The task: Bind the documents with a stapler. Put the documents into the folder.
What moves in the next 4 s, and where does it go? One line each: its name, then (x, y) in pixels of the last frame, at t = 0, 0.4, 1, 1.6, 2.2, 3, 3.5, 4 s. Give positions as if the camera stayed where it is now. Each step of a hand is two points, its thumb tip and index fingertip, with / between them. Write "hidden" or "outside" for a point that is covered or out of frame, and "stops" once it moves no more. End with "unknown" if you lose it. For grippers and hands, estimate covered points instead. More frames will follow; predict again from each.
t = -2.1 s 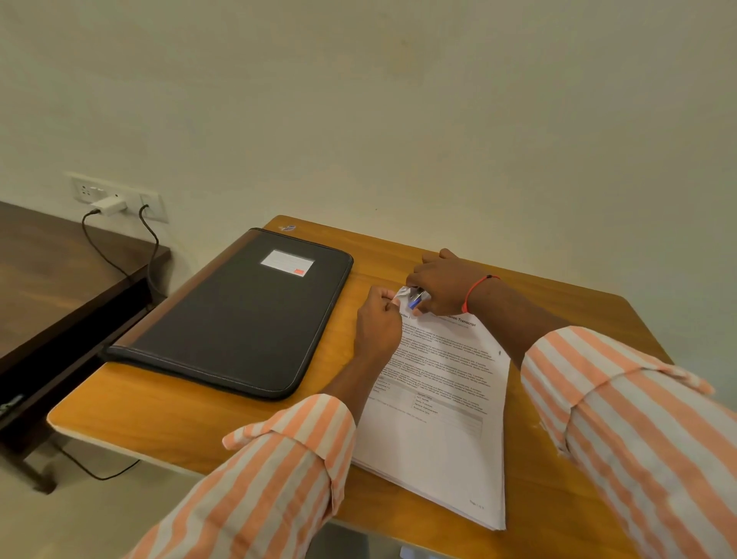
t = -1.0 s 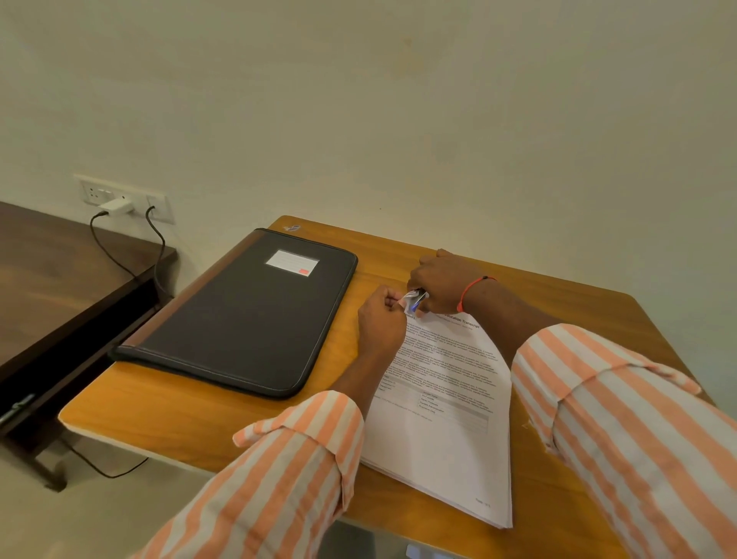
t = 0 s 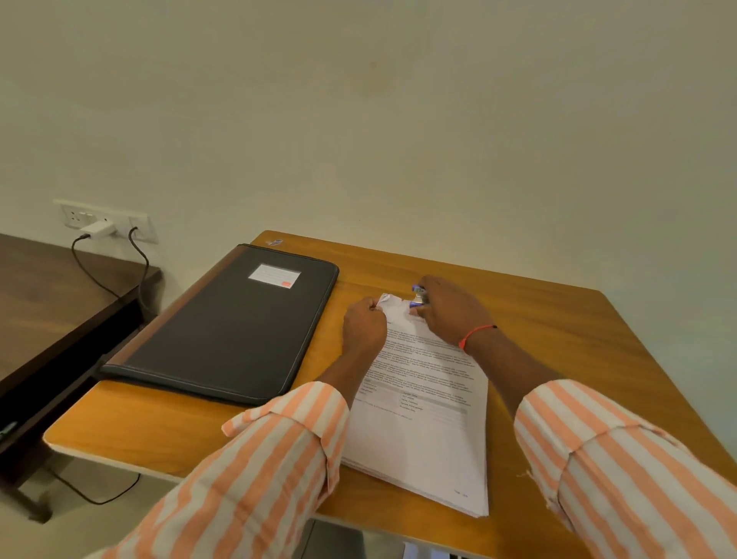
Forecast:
small blue and silver stapler: (420, 297) (436, 324) (431, 323) (336, 273) (296, 242) stops
stack of printed documents: (421, 398) (431, 386) (433, 390) (449, 331) stops
black zip folder with brown spine: (228, 323) (228, 323) (228, 323) (228, 323) (228, 323) (228, 323) (254, 321) (309, 296)
left hand: (373, 312)/(385, 313) (380, 313)/(389, 304) (390, 317)/(390, 305) (309, 294)/(310, 284) (307, 285)/(289, 269) (304, 282)/(288, 273) (221, 292)/(188, 305) (275, 261)/(262, 267)
right hand: (413, 305)/(420, 289) (427, 331)/(439, 325) (430, 330)/(433, 317) (348, 282)/(343, 267) (309, 242)/(306, 237) (316, 253)/(319, 246) (305, 304)/(315, 308) (376, 285)/(380, 287)

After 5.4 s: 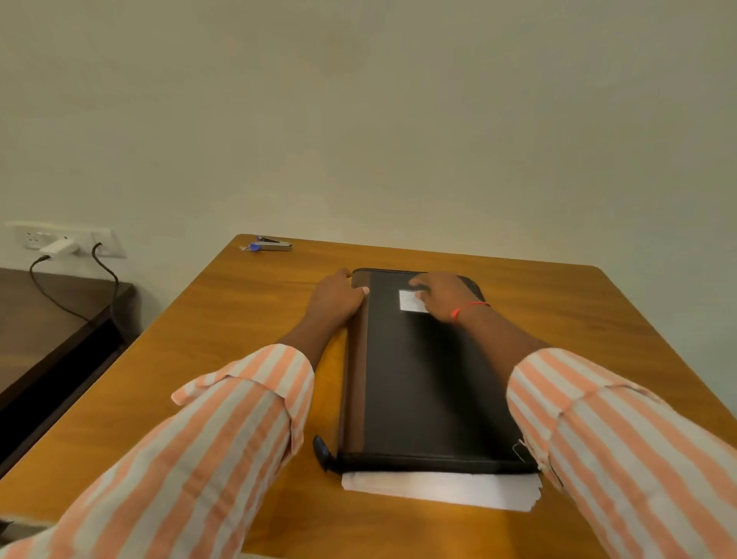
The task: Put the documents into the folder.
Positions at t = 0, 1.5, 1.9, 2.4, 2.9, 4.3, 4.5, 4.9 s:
left hand: (367, 286)/(347, 274) (352, 273)/(355, 272) (355, 275)/(355, 276) (357, 276)/(355, 282) (355, 279)/(356, 283) (361, 273)/(360, 284) stops
right hand: (420, 293)/(414, 283) (378, 265)/(378, 271) (379, 265)/(369, 271) (380, 268)/(370, 273) (372, 270)/(366, 274) (377, 270)/(371, 274) (383, 271)/(376, 275) (370, 268)/(366, 270)

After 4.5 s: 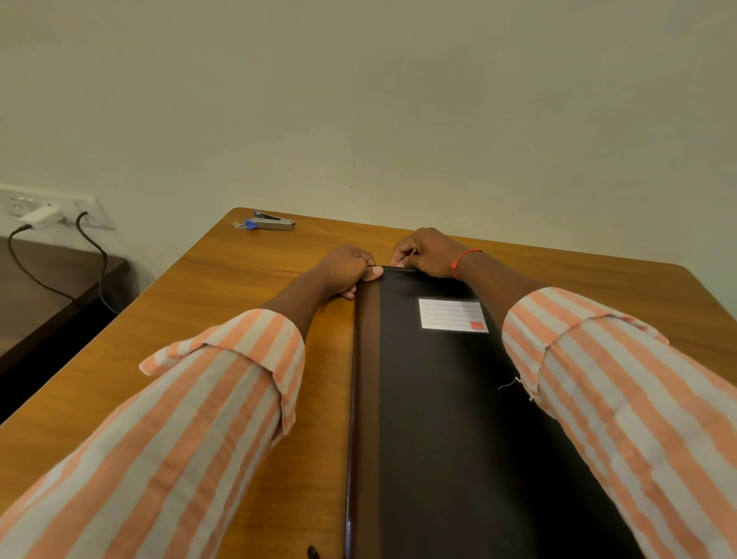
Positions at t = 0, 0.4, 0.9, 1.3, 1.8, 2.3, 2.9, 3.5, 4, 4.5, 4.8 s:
black zip folder with brown spine: (455, 403) (452, 401) (451, 392) (458, 397) (447, 397) (439, 405) (426, 414) (429, 413) (429, 411) (426, 417) (426, 419)
left hand: (372, 266)/(373, 279) (377, 263)/(376, 274) (370, 249)/(369, 265) (366, 252)/(368, 266) (444, 263)/(427, 261) (451, 264)/(434, 269) (478, 264)/(459, 274) (484, 270)/(470, 281) (516, 284)/(493, 290) (517, 282)/(504, 292) (516, 283)/(504, 291)
right hand: (404, 262)/(395, 267) (389, 257)/(382, 259) (387, 246)/(377, 255) (461, 253)/(451, 261) (485, 265)/(473, 268) (519, 281)/(506, 283) (507, 278)/(497, 282) (541, 315)/(531, 314) (540, 311)/(530, 312) (547, 314)/(537, 314) (539, 330)/(537, 332)

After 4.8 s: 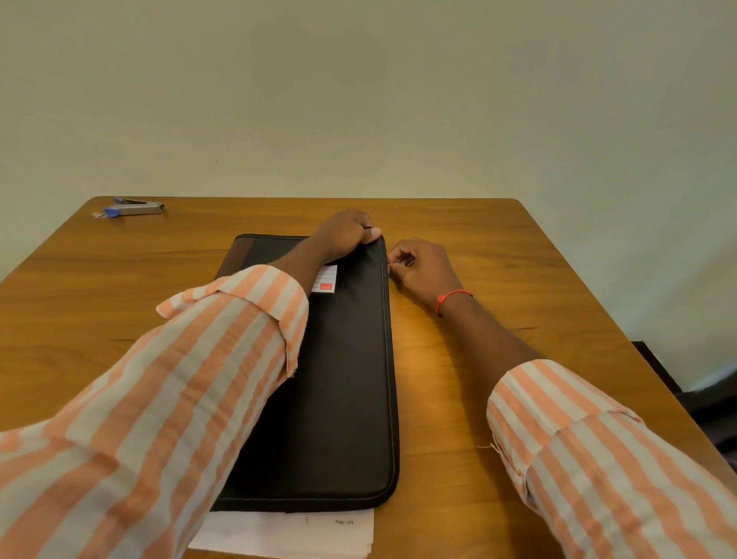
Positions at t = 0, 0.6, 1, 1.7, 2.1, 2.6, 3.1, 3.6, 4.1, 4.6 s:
black zip folder with brown spine: (311, 363) (312, 356) (310, 353) (309, 350) (310, 353) (310, 354) (316, 354) (315, 360) (317, 349) (317, 350)
left hand: (376, 231)/(366, 240) (375, 232)/(365, 238) (389, 261)/(403, 254) (385, 287)/(388, 297) (388, 288)/(392, 300) (380, 283)/(390, 301) (381, 282)/(392, 300) (408, 293)/(389, 308) (410, 272)/(384, 280) (450, 323)/(397, 328)
right hand: (393, 268)/(389, 269) (394, 307)/(395, 307) (400, 308)/(397, 311) (402, 304)/(399, 308) (404, 312)/(401, 315) (409, 318)/(407, 324) (415, 344)/(411, 346) (428, 324)/(418, 334) (430, 353)/(416, 363) (450, 362)/(436, 370)

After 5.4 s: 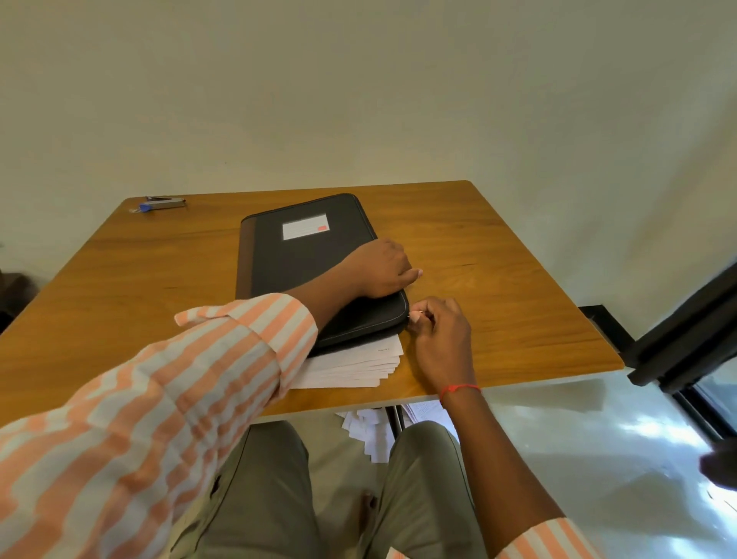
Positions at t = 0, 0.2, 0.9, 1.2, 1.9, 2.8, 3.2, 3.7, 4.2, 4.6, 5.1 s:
black zip folder with brown spine: (317, 271) (321, 272) (328, 280) (329, 283) (333, 282) (249, 282) (230, 285) (216, 278) (204, 290) stops
left hand: (422, 268)/(386, 281) (425, 260)/(389, 273) (391, 328)/(388, 304) (363, 342)/(368, 327) (373, 310)/(372, 310) (168, 306)/(139, 277) (155, 319)/(175, 346) (125, 325)/(141, 330) (287, 306)/(276, 298) (279, 279)/(259, 288) (268, 278)/(247, 282)
right hand: (422, 315)/(410, 320) (413, 330)/(403, 329) (393, 345)/(386, 341) (391, 347)/(384, 341) (296, 382)/(290, 368) (404, 294)/(419, 305) (392, 282)/(392, 297) (379, 256)/(373, 259) (398, 290)/(382, 317) (367, 310)/(374, 331) (336, 268)/(346, 282)

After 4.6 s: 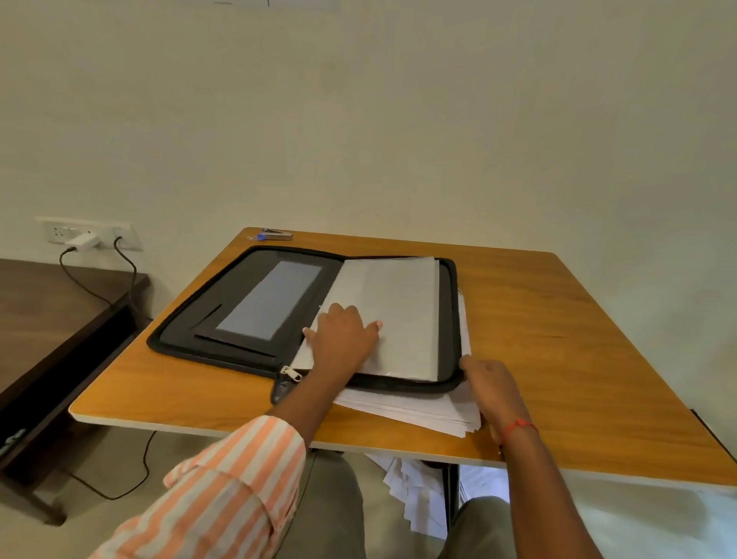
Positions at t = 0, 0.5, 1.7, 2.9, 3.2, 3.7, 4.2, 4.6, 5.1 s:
stack of printed documents: (420, 406) (420, 406) (420, 406) (440, 360) (466, 294) (493, 236) (523, 270) (520, 284) (514, 286)
black zip folder with brown spine: (322, 316) (315, 316) (308, 331) (295, 333) (293, 333) (291, 326) stops
left hand: (378, 318)/(356, 323) (369, 316)/(346, 315) (385, 333)/(356, 312) (389, 348)/(372, 321) (389, 346)/(373, 321) (400, 239)/(365, 243) (438, 255)/(420, 246) (429, 266)/(419, 258) (402, 334)/(376, 324)
right hand: (462, 362)/(469, 385) (432, 318)/(438, 332) (436, 316)/(442, 327) (430, 316)/(433, 317) (507, 260)/(510, 252) (534, 270)/(536, 261) (556, 282)/(567, 273) (546, 306)/(556, 292) (536, 317)/(542, 299)

